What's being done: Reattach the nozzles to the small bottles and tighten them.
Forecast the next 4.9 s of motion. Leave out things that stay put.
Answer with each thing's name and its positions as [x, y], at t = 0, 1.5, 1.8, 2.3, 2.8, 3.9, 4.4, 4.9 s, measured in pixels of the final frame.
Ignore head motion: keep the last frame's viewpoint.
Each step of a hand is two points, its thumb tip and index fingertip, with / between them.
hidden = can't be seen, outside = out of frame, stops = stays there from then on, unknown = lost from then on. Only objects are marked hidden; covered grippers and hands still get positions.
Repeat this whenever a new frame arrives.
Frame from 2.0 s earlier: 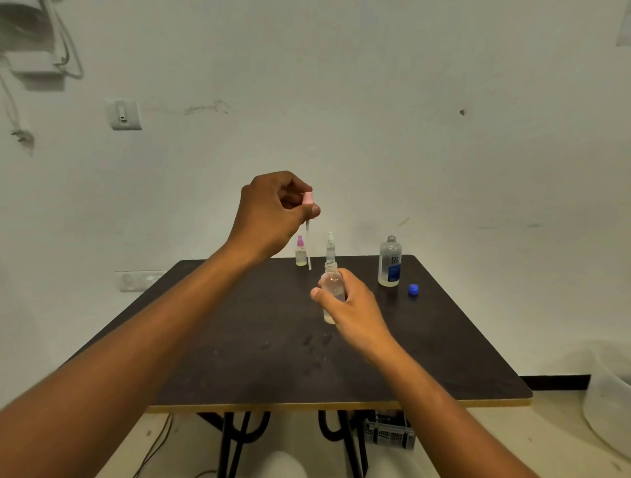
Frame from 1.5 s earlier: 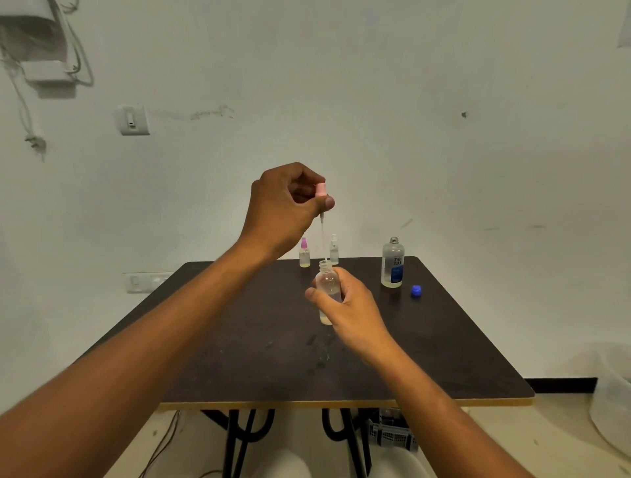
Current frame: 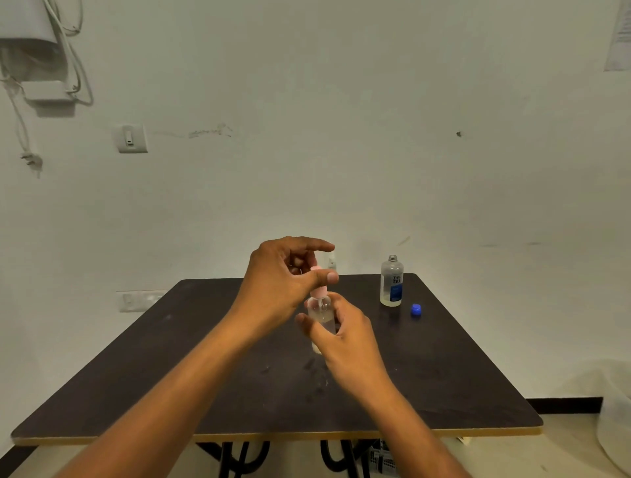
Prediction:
pink spray nozzle: [318, 282] [318, 284] [312, 289] [300, 286] [284, 267] [276, 261] stops
small clear spray bottle: [321, 321] [319, 325] [319, 322] [300, 321] [282, 292] [276, 276] stops
left hand: [335, 270]/[333, 244] [336, 291]/[319, 242] [323, 298]/[317, 246] [275, 277]/[276, 261] [259, 289]/[259, 278] [258, 283]/[249, 267] [260, 276]/[251, 259] [309, 289]/[298, 264]
right hand: [298, 312]/[303, 303] [296, 314]/[301, 294] [296, 323]/[299, 308] [292, 319]/[293, 298] [280, 291]/[279, 280] [274, 275]/[277, 267] [282, 284]/[295, 268] [340, 306]/[353, 279]

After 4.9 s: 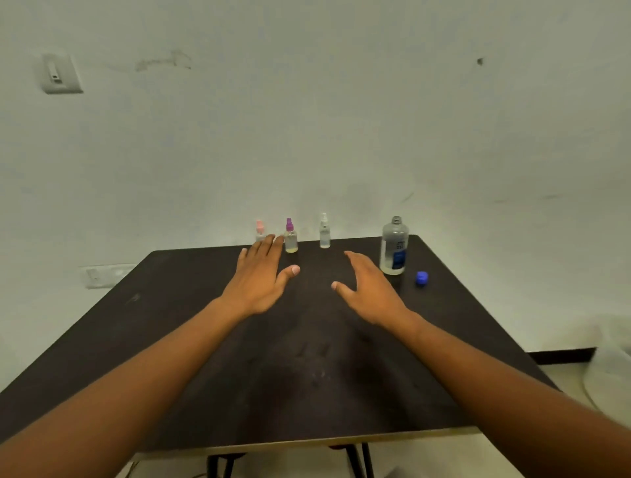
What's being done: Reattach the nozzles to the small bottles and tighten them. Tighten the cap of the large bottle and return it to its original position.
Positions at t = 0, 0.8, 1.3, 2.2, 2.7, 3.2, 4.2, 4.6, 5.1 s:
large clear bottle with blue label: [394, 247] [394, 247] [395, 248] [365, 268] [359, 292] [361, 306] [360, 322] [355, 315] [350, 311]
blue bottle cap: [421, 278] [421, 278] [421, 278] [410, 282] [395, 238] [372, 235] [366, 254] [363, 261] [361, 258]
left hand: [298, 264]/[284, 233] [387, 262]/[366, 233] [412, 251]/[392, 233] [380, 270]/[362, 246] [381, 300]/[355, 264] [393, 317]/[359, 265] [391, 331]/[361, 281] [385, 327]/[355, 277] [380, 321]/[351, 271]
right hand: [336, 282]/[351, 248] [409, 272]/[426, 246] [407, 279]/[424, 247] [402, 287]/[399, 282] [388, 249]/[385, 232] [369, 249]/[351, 228] [331, 264]/[384, 263] [335, 260]/[381, 253] [338, 260]/[377, 254]

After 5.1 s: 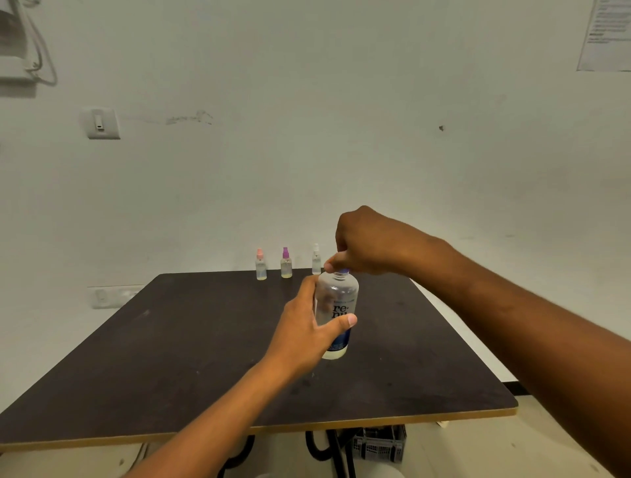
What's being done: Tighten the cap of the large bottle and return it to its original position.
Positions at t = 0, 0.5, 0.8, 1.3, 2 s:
large clear bottle with blue label: [335, 313] [334, 310] [332, 315] [331, 291] [347, 269]
blue bottle cap: [342, 269] [337, 261] [334, 256] [331, 250] [349, 243]
left hand: [355, 314]/[335, 279] [352, 310]/[334, 277] [351, 315]/[333, 282] [345, 293]/[329, 267] [352, 285]/[330, 260]
right hand: [326, 269]/[353, 266] [325, 262]/[330, 255] [322, 266]/[331, 261] [318, 276]/[322, 235] [340, 262]/[344, 236]

